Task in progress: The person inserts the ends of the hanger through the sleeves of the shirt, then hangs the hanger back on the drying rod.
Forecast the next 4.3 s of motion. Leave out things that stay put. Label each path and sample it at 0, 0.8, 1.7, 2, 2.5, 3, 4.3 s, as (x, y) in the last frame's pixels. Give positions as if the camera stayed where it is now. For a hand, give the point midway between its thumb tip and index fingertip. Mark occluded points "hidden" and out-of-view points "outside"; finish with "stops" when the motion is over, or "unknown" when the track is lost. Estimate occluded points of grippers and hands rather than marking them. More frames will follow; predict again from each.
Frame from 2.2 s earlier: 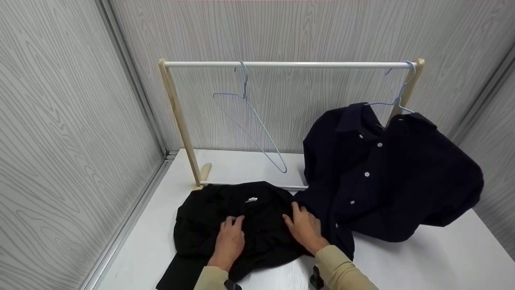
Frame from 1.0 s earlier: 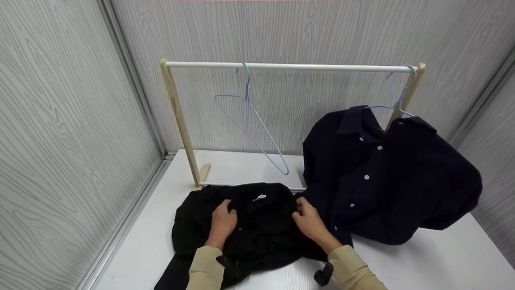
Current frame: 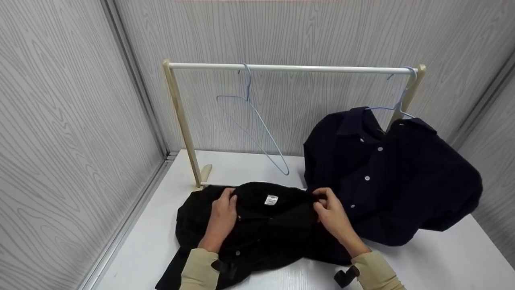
left hand: (235, 190) (241, 212) (245, 213) (245, 214) (245, 216) (246, 219) (246, 221)
right hand: (310, 195) (319, 210) (311, 198) (305, 179) (282, 156) (270, 150) (275, 149)

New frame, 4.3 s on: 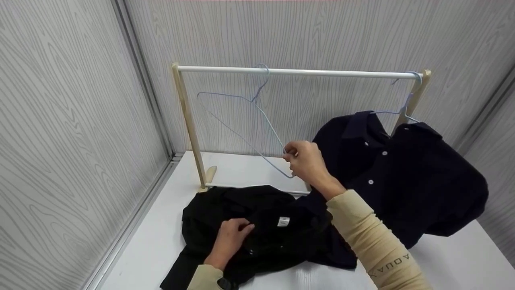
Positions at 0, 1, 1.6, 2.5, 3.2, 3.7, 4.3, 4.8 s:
light blue wire hanger: (251, 122) (267, 122) (300, 155) (318, 185) (318, 208) (316, 212) (310, 211) (292, 215)
left hand: (251, 222) (247, 222) (250, 218) (245, 204) (244, 201) (244, 202) (250, 201) (261, 199)
right hand: (280, 151) (310, 157) (349, 179) (372, 196) (373, 205) (369, 206) (364, 205) (345, 211)

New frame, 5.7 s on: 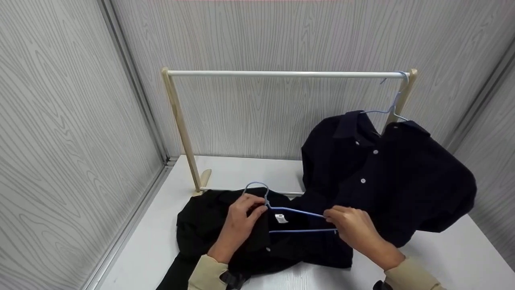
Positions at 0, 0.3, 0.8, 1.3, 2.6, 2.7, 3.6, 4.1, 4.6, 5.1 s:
light blue wire hanger: (273, 219) (268, 217) (263, 214) (259, 212) (253, 213) (253, 213) (254, 210) (260, 212) (269, 212) (280, 209)
left hand: (264, 201) (263, 201) (257, 196) (253, 193) (247, 194) (246, 194) (245, 195) (255, 199) (265, 201) (276, 197)
right hand: (323, 213) (320, 212) (323, 217) (312, 225) (316, 223) (318, 222) (324, 212) (323, 207) (312, 203) (292, 200)

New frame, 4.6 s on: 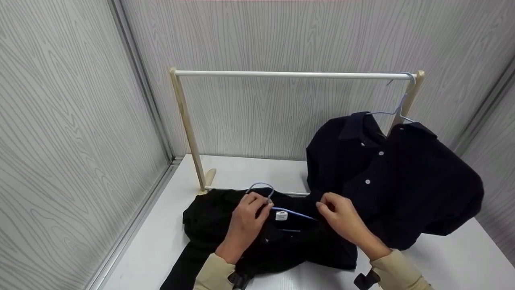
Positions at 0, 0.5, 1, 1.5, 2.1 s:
light blue wire hanger: (273, 212) (284, 209) (282, 203) (284, 206) (284, 195)
left hand: (269, 201) (280, 197) (278, 196) (269, 195) (249, 188)
right hand: (317, 204) (296, 200) (286, 202) (292, 202) (298, 191)

